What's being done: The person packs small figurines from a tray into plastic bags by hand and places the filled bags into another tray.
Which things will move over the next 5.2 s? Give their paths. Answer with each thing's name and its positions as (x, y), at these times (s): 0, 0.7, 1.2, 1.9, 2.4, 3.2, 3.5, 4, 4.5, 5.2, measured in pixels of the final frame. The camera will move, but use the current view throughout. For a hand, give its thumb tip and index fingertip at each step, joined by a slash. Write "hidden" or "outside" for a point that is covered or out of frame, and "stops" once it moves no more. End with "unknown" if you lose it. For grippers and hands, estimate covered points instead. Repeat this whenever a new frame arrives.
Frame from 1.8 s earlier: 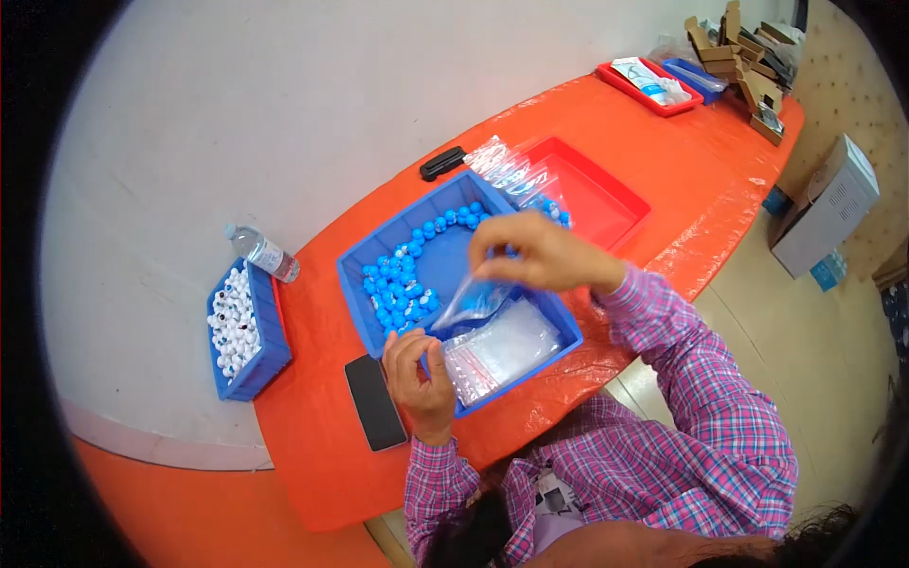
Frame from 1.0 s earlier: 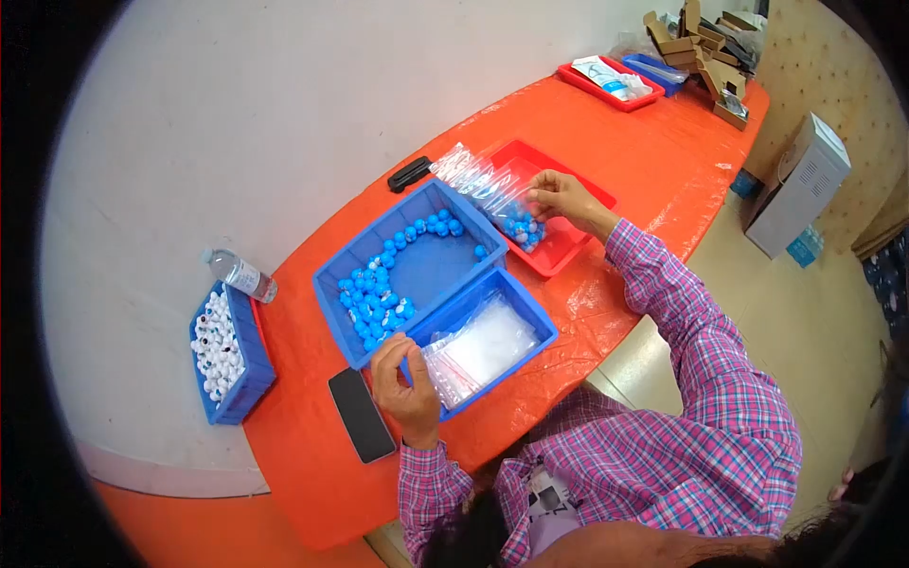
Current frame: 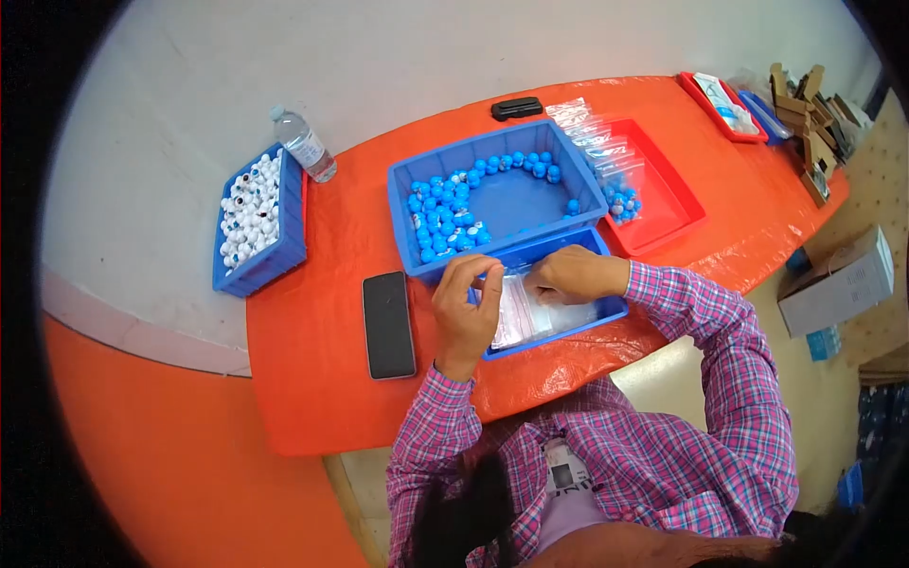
clear zip bag: hidden (529, 289) (534, 280) (541, 287) (538, 288) (520, 268) (521, 273) (516, 266) (520, 276) (554, 287)
left hand: (498, 273)/(494, 266) (517, 274)/(505, 258) (512, 279)/(505, 261) (520, 283)/(513, 258) (522, 286)/(518, 271) (529, 286)/(521, 277) (519, 281)/(518, 278) (514, 282)/(511, 279) (502, 281)/(499, 284) (530, 277)/(527, 275)
right hand: (547, 296)/(541, 288) (540, 276)/(523, 268) (552, 259)/(546, 257) (566, 270)/(558, 256) (549, 270)/(534, 256) (529, 285)/(533, 283) (529, 286)/(533, 283) (526, 282)/(530, 281) (542, 272)/(538, 267) (574, 302)/(571, 295)

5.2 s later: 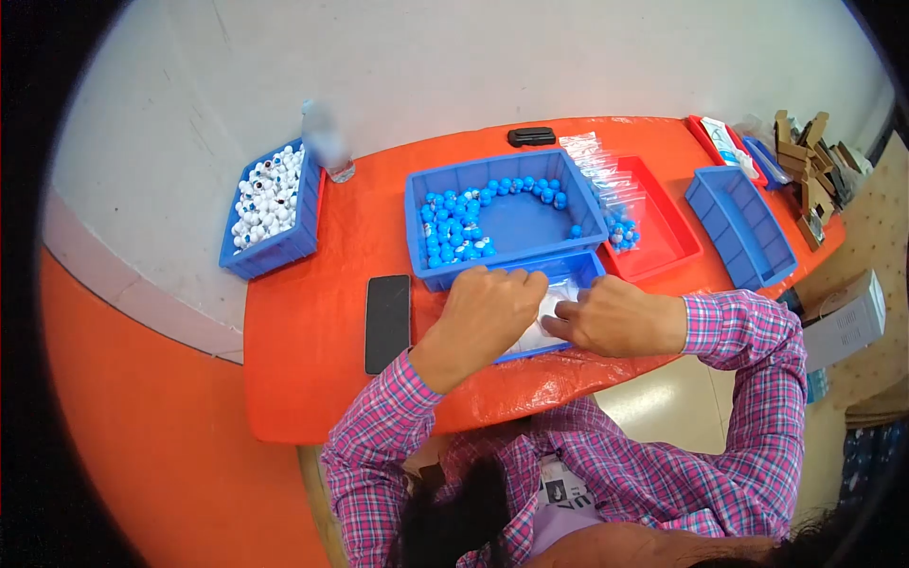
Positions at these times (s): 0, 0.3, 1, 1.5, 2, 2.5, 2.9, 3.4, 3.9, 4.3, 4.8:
clear zip bag: (552, 298) (538, 286) (542, 301) (542, 318) (536, 299) (515, 273) (518, 279) (518, 277) (519, 283) (509, 290) (513, 281)
small blue figurine: hidden hidden hidden hidden hidden (531, 234) (525, 263) (523, 263) (516, 272) (505, 287) (502, 282)
left hand: (531, 285)/(528, 282) (545, 305)/(543, 275) (560, 331)/(560, 271) (560, 346)/(571, 303) (556, 330)/(563, 282) (537, 287)/(520, 250) (533, 281)/(518, 251) (534, 282)/(525, 257) (541, 291)/(541, 277) (535, 295)/(535, 278) (530, 297)/(527, 272)
right hand: (569, 315)/(567, 309) (570, 287)/(559, 291) (559, 309)/(547, 303) (503, 228)/(495, 226) (485, 235)/(472, 228) (527, 223)/(523, 221) (505, 223)/(511, 218) (481, 222)/(477, 208) (535, 269)/(518, 255) (528, 287)/(507, 273) (532, 281)/(518, 266)

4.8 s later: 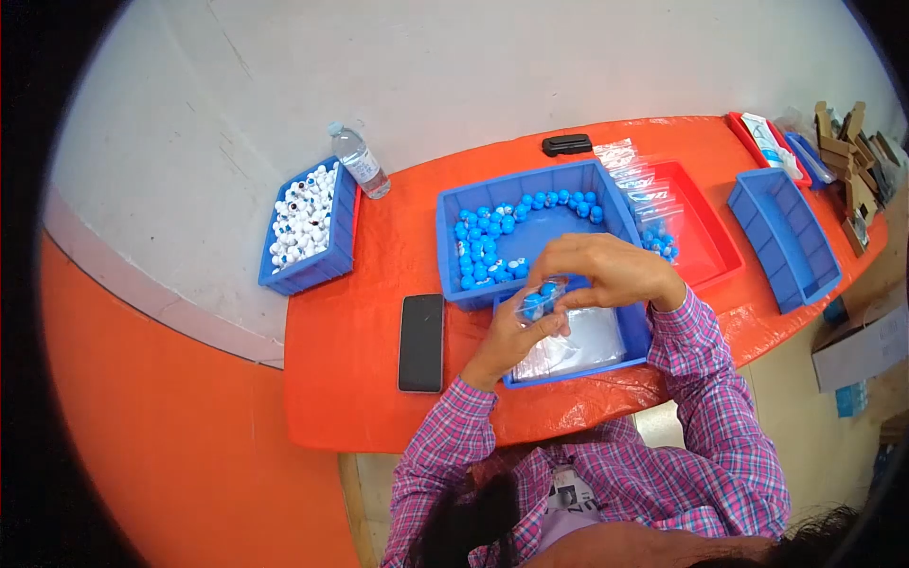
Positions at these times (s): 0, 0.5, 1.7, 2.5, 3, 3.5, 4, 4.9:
clear zip bag: (541, 305) (543, 295) (564, 302) (539, 286) (550, 296) (550, 308) (537, 288) (533, 296)
small blue figurine: (531, 305) (540, 299) (543, 326) (528, 315) (532, 317) hidden hidden hidden
small blue figurine: (548, 291) (562, 295) (561, 321) (545, 307) hidden hidden hidden hidden
small blue figurine: hidden hidden hidden (499, 233) (566, 266) (550, 288) (535, 268) (525, 288)
left hand: (559, 321)/(558, 294) (559, 327)/(565, 290) (577, 336)/(584, 299) (557, 308)/(564, 278) (561, 308)/(565, 301) (557, 308)/(567, 300) (543, 303)/(554, 281) (546, 303)/(538, 276)
right hand: (558, 307)/(544, 292) (549, 284)/(567, 270) (571, 255)/(574, 248) (509, 240)/(498, 232) (579, 277)/(564, 256) (560, 283)/(543, 273) (500, 252)/(499, 244) (540, 264)/(552, 252)

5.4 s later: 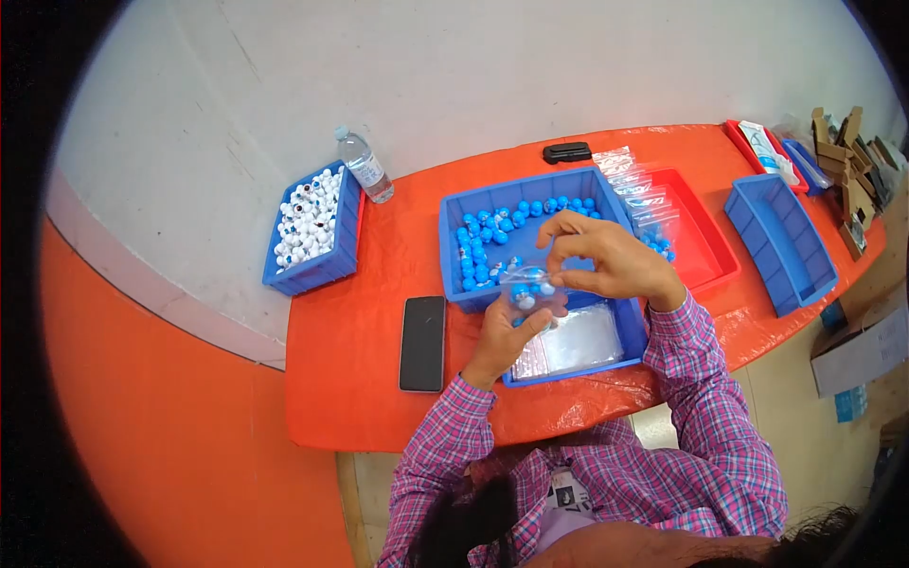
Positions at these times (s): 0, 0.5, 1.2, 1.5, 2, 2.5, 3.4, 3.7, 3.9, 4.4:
clear zip bag: (530, 291) (529, 280) (528, 281) (531, 279) (543, 308) (600, 236) (663, 251) stops
left hand: (545, 313)/(542, 282) (523, 298)/(526, 261) (551, 318)/(543, 282) (550, 318)/(545, 294) (543, 312)/(540, 300) (527, 306)/(524, 304) (514, 294)/(516, 293) (514, 295)/(517, 293) (514, 295)/(518, 294) (526, 298)/(530, 295)
right hand: (552, 283)/(560, 269) (554, 257)/(557, 251) (552, 255)/(553, 251) (560, 257)/(560, 252) (561, 295)/(557, 292) (633, 228)/(636, 227) (684, 225)/(681, 220) (616, 272)/(608, 257) (560, 334)/(550, 315) (557, 319)/(556, 310)

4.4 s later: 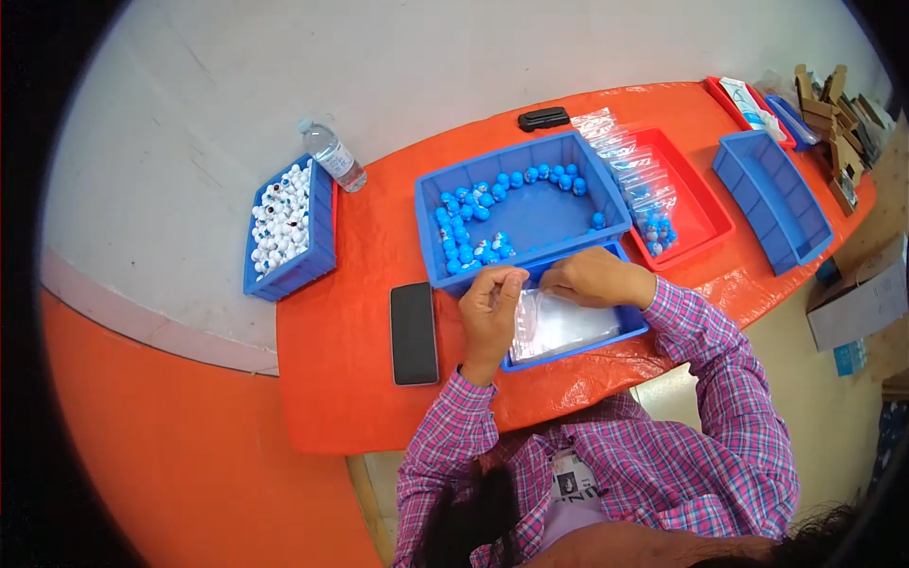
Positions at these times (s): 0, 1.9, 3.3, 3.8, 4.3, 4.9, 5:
clear zip bag: (557, 315) (545, 262) (553, 286) (556, 275) (556, 305) (552, 302) (555, 319)
left hand: (517, 279)/(521, 274) (553, 300)/(547, 301) (517, 290)/(511, 294) (560, 306)/(558, 292) (569, 330)/(562, 271) (573, 324)/(569, 272) (574, 345)/(588, 298)
right hand: (552, 295)/(550, 286) (561, 304)/(565, 298) (575, 310)/(566, 302) (575, 269)/(577, 266) (598, 297)/(584, 294) (551, 266)/(552, 265) (547, 224)/(545, 222)

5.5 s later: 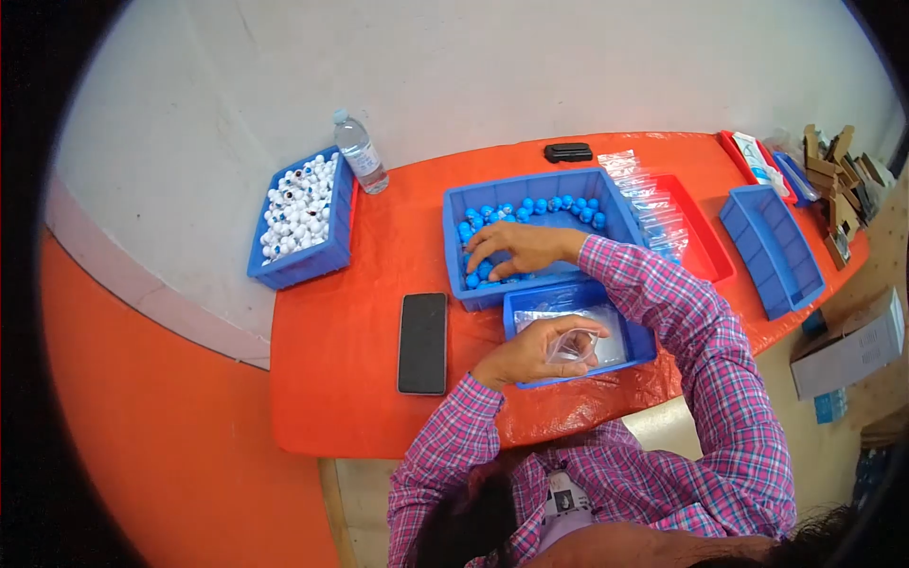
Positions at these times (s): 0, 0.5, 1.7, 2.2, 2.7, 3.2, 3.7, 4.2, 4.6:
clear zip bag: (572, 346) (570, 344) (560, 314) (562, 312) (571, 315) (570, 312) (561, 314) (555, 321) (554, 297)
small blue figurine: hidden hidden (551, 229) (570, 296) (574, 308) (573, 304) (555, 314) (545, 316) (571, 320)
small blue figurine: hidden hidden hidden hidden hidden (554, 230) (565, 299) (554, 309) (557, 303)
left hand: (584, 375)/(605, 333) (583, 373)/(602, 330) (580, 334)/(586, 296) (578, 324)/(573, 293) (581, 328)/(582, 302) (583, 324)/(585, 299) (578, 323)/(575, 299) (568, 337)/(575, 300) (563, 323)/(565, 278)
right hand: (492, 278)/(473, 273) (518, 285)/(496, 287) (561, 241)/(552, 229) (581, 301)/(576, 288) (559, 229)/(555, 219) (555, 241)/(550, 234) (568, 311)/(568, 295) (576, 314)/(576, 303) (571, 276)/(572, 270)

